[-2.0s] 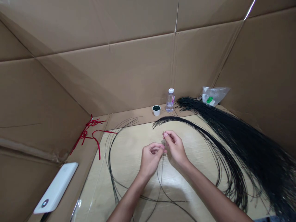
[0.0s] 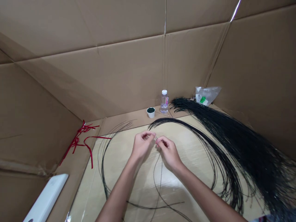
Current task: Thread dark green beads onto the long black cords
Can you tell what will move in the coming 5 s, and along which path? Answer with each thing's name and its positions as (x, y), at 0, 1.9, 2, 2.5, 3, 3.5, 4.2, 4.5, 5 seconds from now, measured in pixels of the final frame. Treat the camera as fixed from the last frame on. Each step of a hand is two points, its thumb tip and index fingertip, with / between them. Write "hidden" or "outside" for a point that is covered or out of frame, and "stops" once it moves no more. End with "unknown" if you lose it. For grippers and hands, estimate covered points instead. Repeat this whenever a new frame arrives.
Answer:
small white cup of beads: (151, 112) (149, 119) (153, 126) (151, 137) (149, 139) (150, 137) (150, 136) (150, 137) (152, 134)
looped thin black cord: (161, 176) (163, 166) (164, 170) (165, 177) (165, 179) (164, 179) (164, 180) (164, 181) (161, 179)
left hand: (156, 133)/(155, 135) (153, 121)/(149, 111) (157, 129)/(151, 119) (158, 141)/(150, 130) (144, 127)/(147, 128) (142, 131)/(145, 128) (143, 133)/(144, 129) (143, 132)/(144, 129) (142, 132)/(140, 129)
right hand: (156, 140)/(157, 145) (161, 136)/(159, 140) (160, 136)/(159, 140) (154, 144)/(152, 148) (154, 144)/(151, 147) (152, 144)/(148, 146) (152, 144)/(147, 146) (152, 144)/(148, 147) (153, 141)/(151, 144)

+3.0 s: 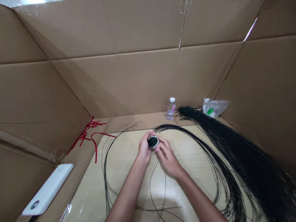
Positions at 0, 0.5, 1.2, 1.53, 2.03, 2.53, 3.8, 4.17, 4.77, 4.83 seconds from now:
small white cup of beads: (153, 142) (154, 140) (154, 139) (154, 140) (156, 137) (162, 136) (165, 135) (165, 134) (159, 129) (156, 126)
looped thin black cord: (166, 184) (165, 184) (164, 185) (164, 186) (162, 183) (162, 179) (162, 182) (163, 182) (163, 181) (163, 179)
handful of dark green beads: hidden hidden (148, 141) (148, 142) (147, 141) hidden (156, 146) stops
left hand: (150, 130)/(153, 132) (147, 133)/(150, 131) (148, 135)/(149, 132) (148, 135)/(149, 132) (146, 135)/(146, 131) unknown
right hand: (158, 147)/(154, 151) (156, 148)/(152, 149) (156, 148)/(151, 149) (156, 148)/(151, 150) (157, 144)/(154, 148) (161, 142)/(157, 145) (162, 141)/(159, 144) (163, 141)/(158, 141) (162, 141)/(158, 144) (163, 141)/(159, 144)

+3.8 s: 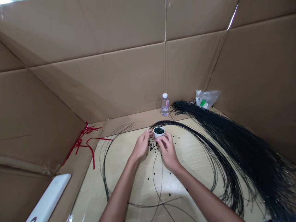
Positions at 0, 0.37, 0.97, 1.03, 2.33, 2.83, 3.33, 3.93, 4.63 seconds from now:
small white cup of beads: (159, 133) (158, 132) (152, 128) (149, 126) (144, 120) stops
looped thin black cord: (162, 179) (162, 179) (163, 178) (162, 177) (182, 219) (184, 206) (184, 203) (183, 198) (181, 208)
left hand: (149, 131)/(147, 130) (154, 133)/(151, 128) (155, 131)/(151, 124) (153, 127)/(149, 121) unknown
right hand: (158, 139)/(155, 142) (159, 139)/(154, 140) (158, 139)/(154, 142) (159, 139)/(155, 142) (225, 198)/(227, 208) (193, 159)/(193, 169) (186, 152)/(187, 160) (182, 150)/(182, 157) (172, 158)/(171, 165)

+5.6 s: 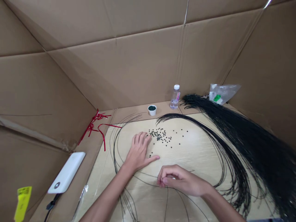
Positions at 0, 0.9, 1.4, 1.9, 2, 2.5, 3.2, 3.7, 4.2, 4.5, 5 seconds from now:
looped thin black cord: (167, 202) (167, 194) (168, 189) (168, 191) (168, 191) (169, 192) (168, 172) (167, 171) (164, 172) (168, 173) (170, 173)
handful of dark green beads: (160, 136) (170, 136) (160, 131) (161, 132) (160, 133) (162, 129) (160, 132) stops
single dark green bead: hidden hidden hidden hidden hidden hidden hidden hidden (154, 139) (150, 134) (134, 124)
left hand: (160, 156)/(153, 137) (183, 147)/(175, 126) (185, 138)/(188, 133) (178, 133)/(179, 133) (184, 134)/(183, 133) (170, 132)/(171, 132) (160, 136)/(160, 139) (156, 135)/(155, 138) (158, 138)/(156, 142) (153, 137)/(152, 140) (139, 132)/(140, 129)
right hand: (162, 182)/(164, 189) (163, 173)/(163, 180) (165, 171)/(165, 178) (165, 171)/(164, 177) (165, 172)/(165, 177) (166, 171)/(166, 177) (164, 133)/(165, 138) (161, 137)/(163, 142) (158, 137)/(159, 143) (162, 136)/(164, 142) (165, 136)/(166, 141)

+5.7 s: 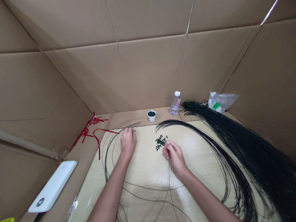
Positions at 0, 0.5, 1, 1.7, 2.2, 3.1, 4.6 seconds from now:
looped thin black cord: (170, 186) (170, 188) (171, 188) (172, 188) (171, 188) (171, 189) (172, 198)
single dark green bead: (135, 131) (142, 133) (157, 142) (157, 143) (158, 144) (160, 145) (160, 145)
left hand: (133, 131)/(135, 131) (142, 134)/(144, 135) (158, 144)/(158, 143) (159, 145)/(159, 143) (159, 145)/(159, 144) (160, 147)/(159, 144) (161, 148)/(160, 145)
right hand: (165, 145)/(166, 151) (164, 145)/(166, 151) (162, 148)/(165, 154) (163, 151)/(164, 154) (163, 151)/(164, 155) (163, 150)/(165, 155) (162, 152)/(164, 159)

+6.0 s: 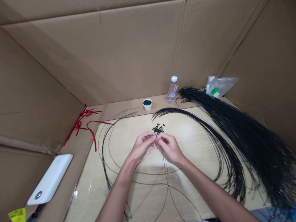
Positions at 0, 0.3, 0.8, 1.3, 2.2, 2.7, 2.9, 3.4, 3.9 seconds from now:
looped thin black cord: (167, 183) (167, 183) (167, 182) (165, 181) (164, 178) (165, 176) (166, 176) (167, 177) (167, 178)
single dark green bead: (156, 136) (156, 135) (156, 137) (158, 142) (161, 152) stops

